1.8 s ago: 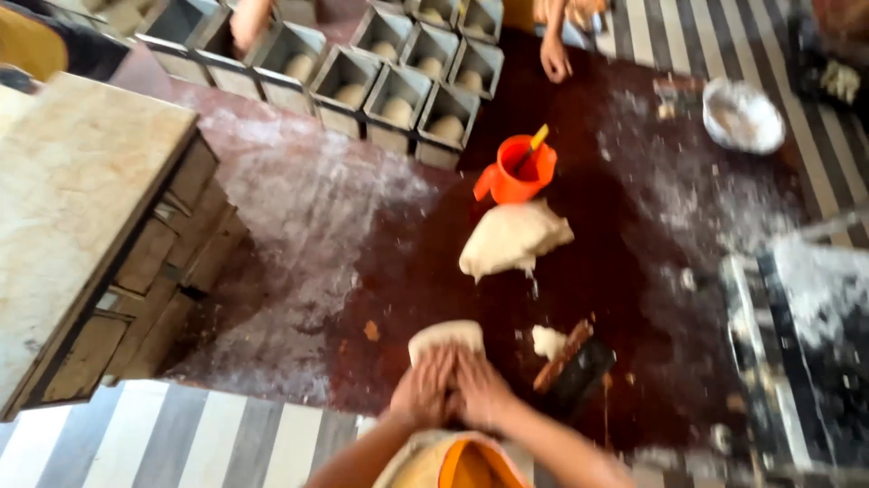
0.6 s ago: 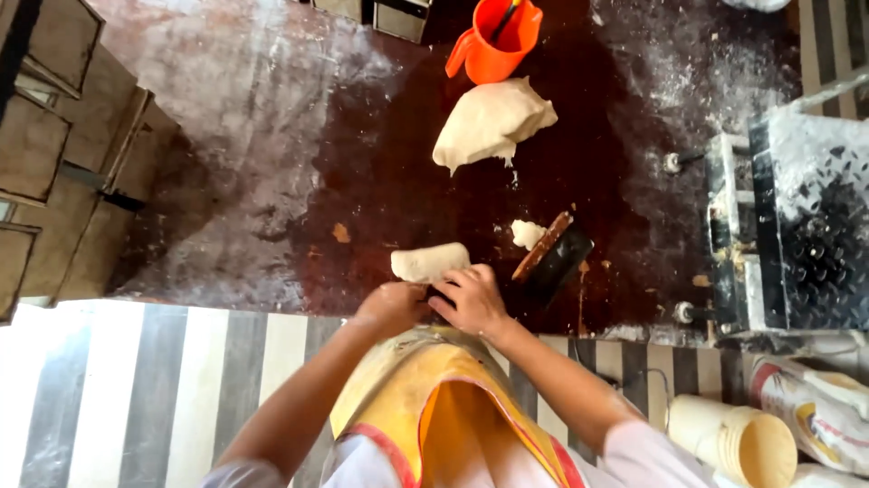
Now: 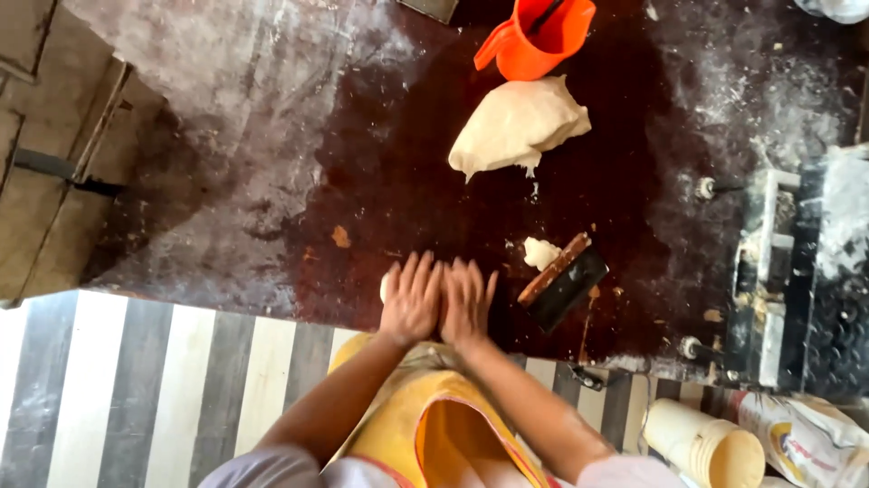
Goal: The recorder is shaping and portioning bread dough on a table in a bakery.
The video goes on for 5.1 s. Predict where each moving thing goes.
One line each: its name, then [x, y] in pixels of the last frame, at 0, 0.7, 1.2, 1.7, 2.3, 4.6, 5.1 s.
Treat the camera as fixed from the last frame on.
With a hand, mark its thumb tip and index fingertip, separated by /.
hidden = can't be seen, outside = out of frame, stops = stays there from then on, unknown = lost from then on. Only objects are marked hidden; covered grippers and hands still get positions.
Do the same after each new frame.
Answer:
shaped dough log: [428, 289] [429, 247] [429, 263] [433, 271] [420, 228] outside outside
left hand: [438, 293]/[436, 260] [446, 240]/[438, 207] [424, 290]/[414, 263] [395, 275]/[379, 252] [421, 183]/[405, 155] outside outside
right hand: [444, 290]/[448, 263] [449, 240]/[453, 211] [472, 279]/[474, 251] [472, 270]/[485, 248] [428, 181]/[439, 144] unknown

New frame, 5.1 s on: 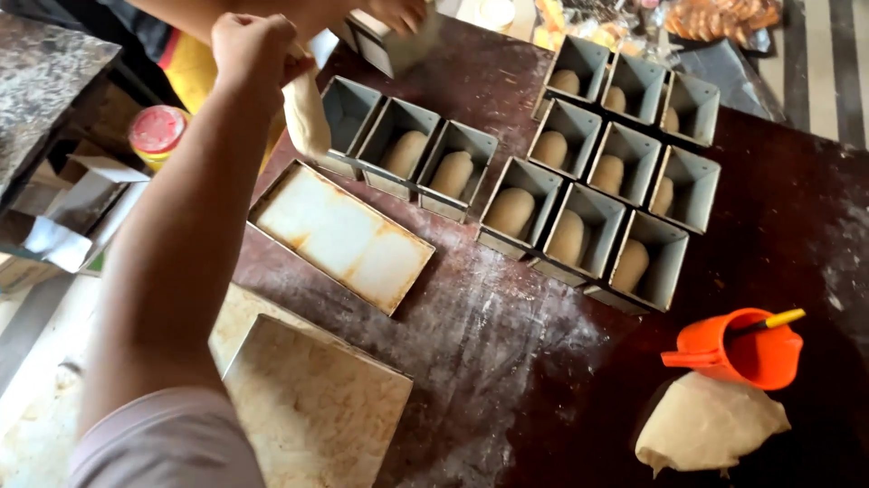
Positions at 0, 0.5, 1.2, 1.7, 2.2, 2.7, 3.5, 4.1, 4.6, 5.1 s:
shaped dough log: [306, 113] [351, 131] hidden hidden hidden hidden hidden hidden hidden hidden
large lump of dough: [707, 423] [707, 423] [707, 423] [707, 423] [707, 423] [707, 423] [707, 423] [692, 410] [681, 446] hidden
left hand: [289, 20]/[279, 21] [271, 97]/[242, 68] outside/[556, 487] outside outside outside [563, 441]/[549, 419] unknown

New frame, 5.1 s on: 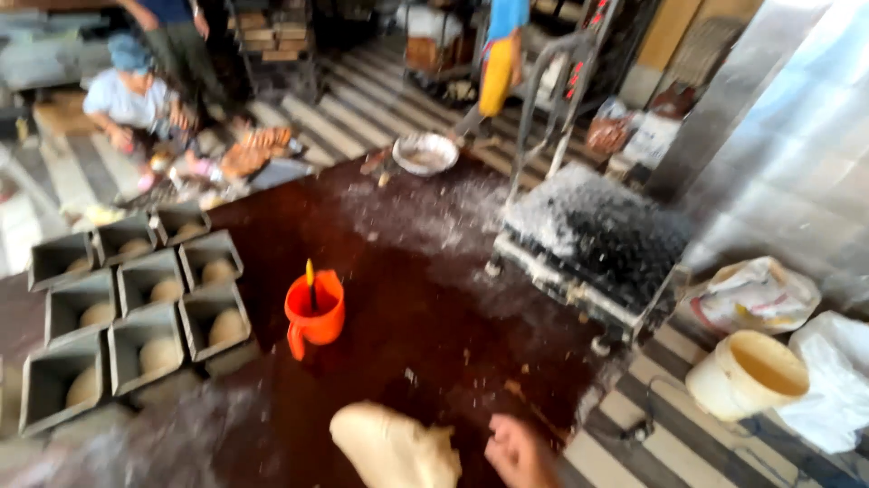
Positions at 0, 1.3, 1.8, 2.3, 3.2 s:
large lump of dough: hidden [460, 464] [464, 478] outside [424, 469]
right hand: [488, 449]/[490, 430] [490, 481]/[489, 438] [511, 456]/[495, 426] [559, 443]/[540, 425] [563, 433]/[543, 413]

